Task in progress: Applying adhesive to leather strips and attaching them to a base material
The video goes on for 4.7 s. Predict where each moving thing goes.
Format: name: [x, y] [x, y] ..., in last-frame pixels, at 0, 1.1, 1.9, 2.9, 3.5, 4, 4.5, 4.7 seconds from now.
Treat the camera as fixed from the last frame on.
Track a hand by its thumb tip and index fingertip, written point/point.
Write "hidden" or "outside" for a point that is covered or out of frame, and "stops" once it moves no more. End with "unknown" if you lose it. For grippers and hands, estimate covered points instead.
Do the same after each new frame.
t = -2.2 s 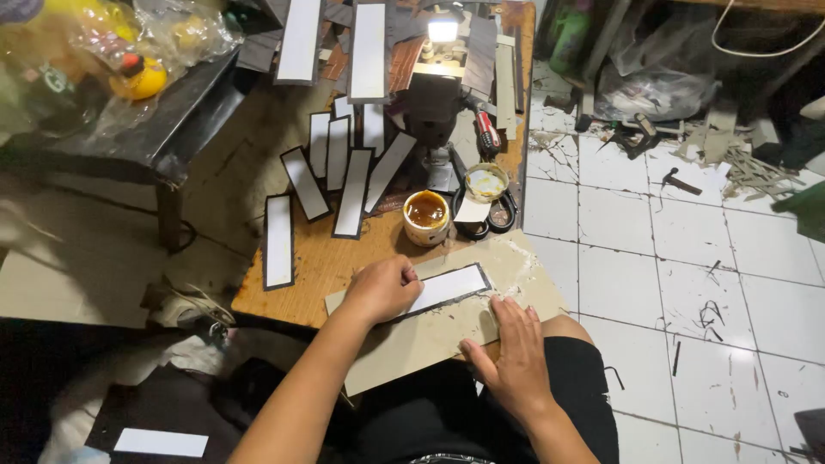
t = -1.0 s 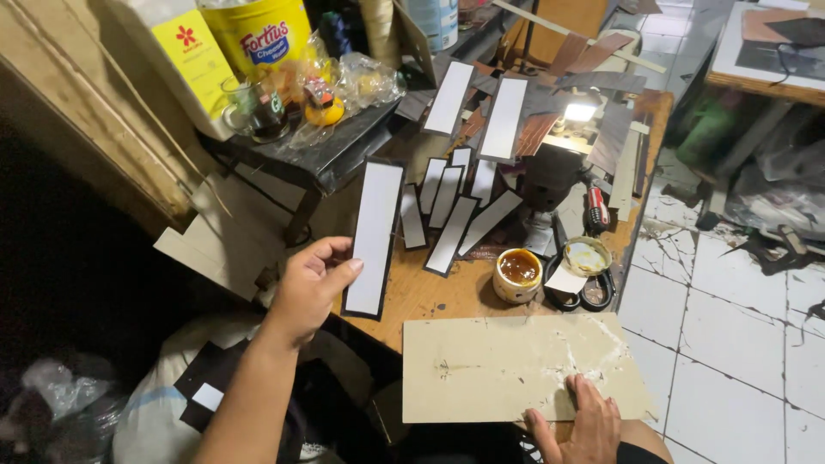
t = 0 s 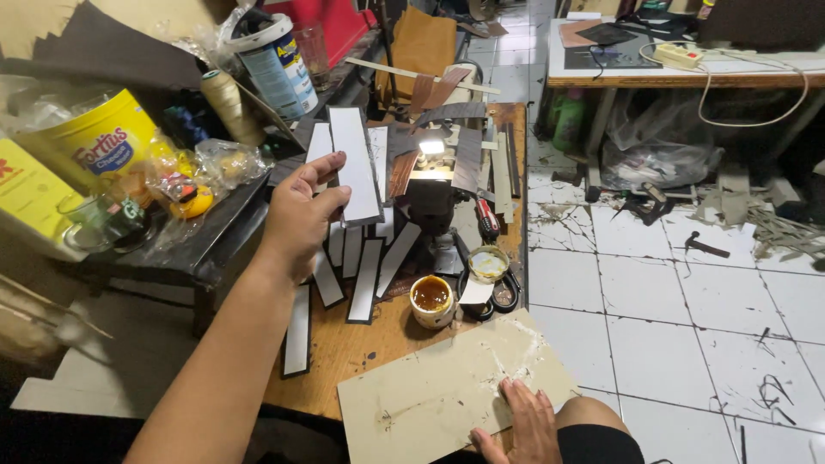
dark leather strip with white backing: [355, 165] [501, 236] [468, 142] [443, 164] hidden hidden hidden hidden
left hand: [345, 191]/[343, 158] [490, 262]/[492, 238] [488, 177]/[452, 151] [358, 328]/[354, 314] outside outside outside outside
right hand: [477, 435]/[507, 383] [470, 436]/[500, 386] [467, 430]/[501, 387] [484, 438]/[508, 386] [478, 418]/[496, 383] [495, 418]/[504, 382] stops

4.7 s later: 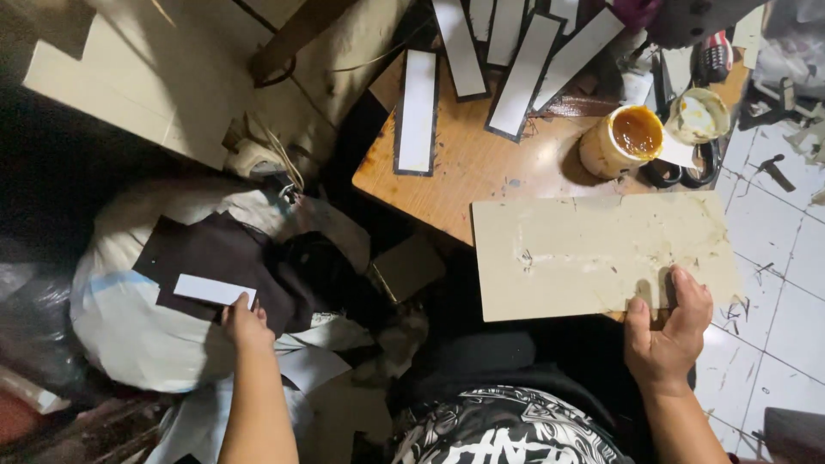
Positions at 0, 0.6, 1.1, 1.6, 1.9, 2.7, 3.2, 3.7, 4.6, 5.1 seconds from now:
dark leather strip with white backing: [215, 293] [262, 323] [332, 270] [421, 234] [424, 216] [418, 212] [420, 214] [430, 215] [413, 253] [617, 332]
left hand: [244, 295]/[234, 295] [311, 304]/[289, 296] [388, 274]/[377, 257] [464, 252]/[458, 238] [471, 241]/[459, 246] [461, 233]/[450, 244] [458, 238]/[451, 248] [461, 237]/[454, 257] [448, 260]/[444, 247] [599, 356]/[592, 352]
right hand: [640, 304]/[679, 277] [634, 305]/[684, 275] [641, 302]/[692, 274] [644, 306]/[692, 278] [647, 307]/[697, 278] [642, 304]/[692, 278] [638, 301]/[688, 275] [632, 299]/[679, 273] [633, 304]/[687, 268] [643, 366]/[692, 278]

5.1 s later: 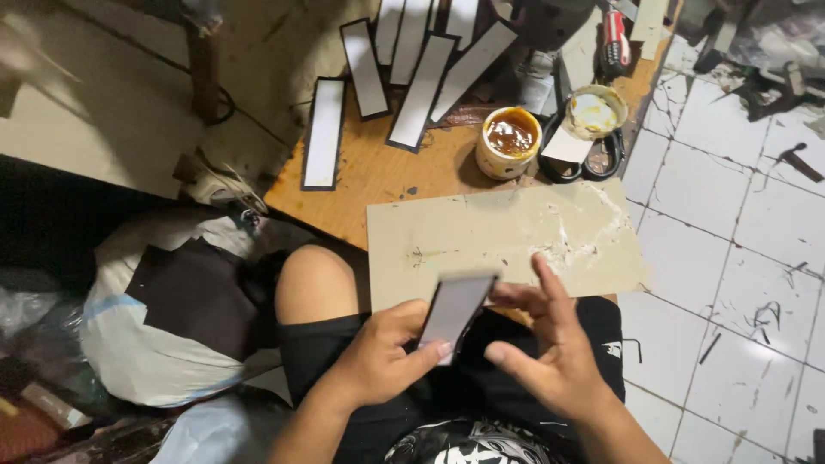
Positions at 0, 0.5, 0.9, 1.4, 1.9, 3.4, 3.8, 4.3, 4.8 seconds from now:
dark leather strip with white backing: [454, 316] [446, 295] [450, 289] [473, 265] [457, 234] stops
left hand: [446, 341]/[447, 339] [436, 296]/[432, 303] [415, 282]/[407, 283] [402, 261]/[396, 241] [392, 226]/[387, 208] [392, 230]/[383, 214] stops
right hand: [494, 351]/[539, 261] [508, 347]/[524, 275] [510, 335]/[536, 260] [547, 275]/[580, 212] [540, 218]/[567, 134] [505, 273]/[530, 223] [513, 285]/[523, 234] [510, 319]/[529, 249] [506, 189]/[523, 134]

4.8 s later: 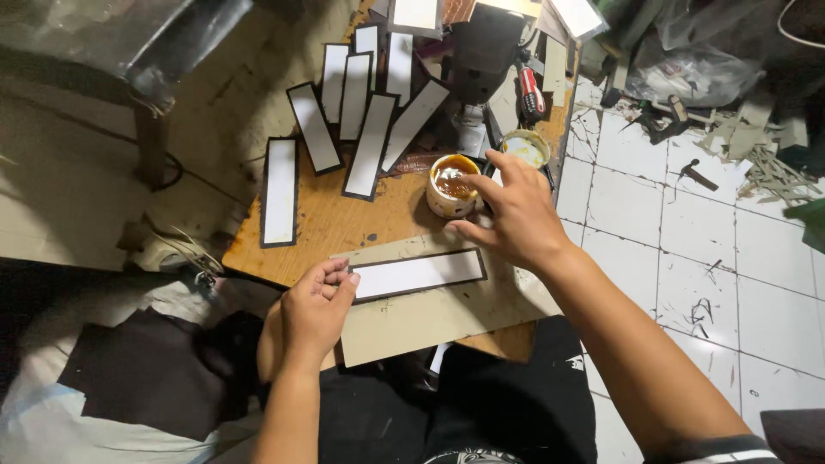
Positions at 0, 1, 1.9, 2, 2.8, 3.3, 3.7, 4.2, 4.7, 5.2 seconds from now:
dark leather strip with white backing: [415, 275] [416, 275] [413, 274] [415, 274] [413, 276] [411, 282] [418, 293] [457, 328] [455, 340] [471, 346]
left hand: [354, 279]/[345, 263] [352, 281]/[344, 264] [352, 281]/[344, 265] [351, 280]/[343, 265] [356, 287]/[344, 264] [351, 301]/[348, 287] [339, 315]/[335, 302] [374, 350]/[384, 343] [367, 348]/[378, 356] [426, 381]/[426, 342]
right hand: [454, 227]/[463, 178] [459, 324]/[488, 268] [415, 336]/[446, 278] [401, 348]/[428, 283] [495, 323]/[538, 273] [495, 324]/[541, 275] [511, 320]/[549, 255] [513, 322]/[549, 247] [516, 346]/[579, 281] [500, 351]/[537, 281]

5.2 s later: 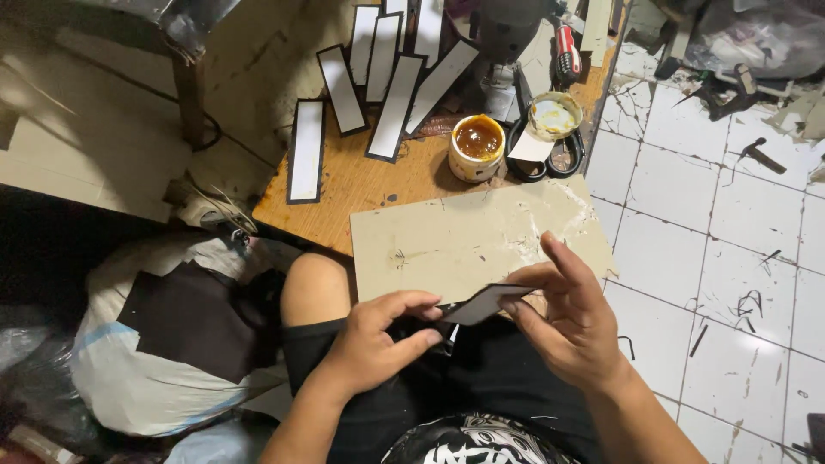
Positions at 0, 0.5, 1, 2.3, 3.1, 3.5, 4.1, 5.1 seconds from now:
dark leather strip with white backing: [480, 304] [424, 248] [413, 216] [441, 254] [435, 240] [437, 235] [427, 234] [426, 234]
left hand: [435, 336]/[437, 299] [413, 255]/[411, 249] [397, 214]/[399, 187] [423, 250]/[403, 206] [395, 229]/[386, 223] [399, 227]/[384, 220] [393, 231]/[375, 211] [394, 234]/[376, 212]
right hand: [508, 311]/[549, 240] [483, 198]/[525, 119] [466, 180]/[482, 120] [464, 298]/[498, 217] [507, 262]/[545, 188] [522, 250]/[557, 186] [486, 296]/[493, 239] [471, 321]/[486, 268]

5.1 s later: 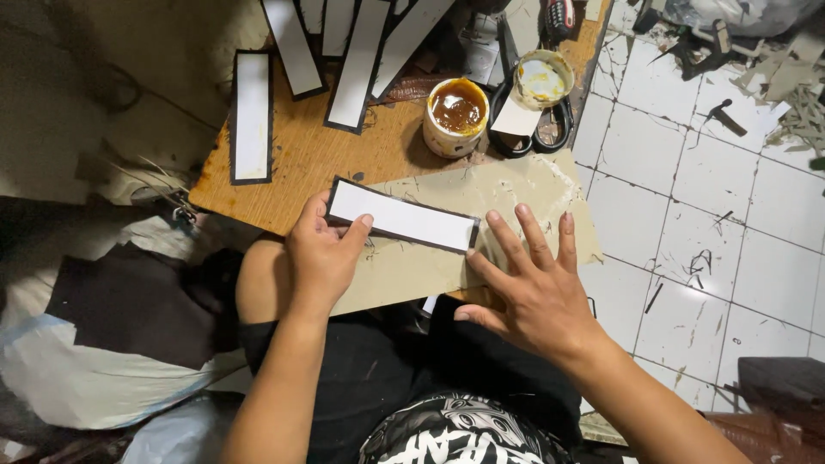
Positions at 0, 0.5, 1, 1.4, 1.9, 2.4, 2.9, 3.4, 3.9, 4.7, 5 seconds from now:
dark leather strip with white backing: [402, 217] [405, 219] [405, 218] [403, 217] [404, 218] [404, 222] [397, 214] [412, 222] stops
left hand: [366, 218]/[343, 192] [370, 217]/[343, 190] [370, 220]/[344, 192] [368, 219]/[344, 192] [370, 218]/[346, 194] [366, 214]/[353, 202] [367, 242]/[343, 222] [382, 249]/[359, 207] [362, 254]/[347, 222] stops
right hand: [454, 315]/[470, 257] [445, 174]/[464, 108] [472, 202]/[491, 176] [459, 295]/[472, 229] [456, 307]/[464, 237] [483, 290]/[515, 220] [488, 275]/[547, 206] [468, 219]/[507, 134] [434, 162]/[462, 97] [446, 251]/[474, 195] [446, 254]/[475, 193]

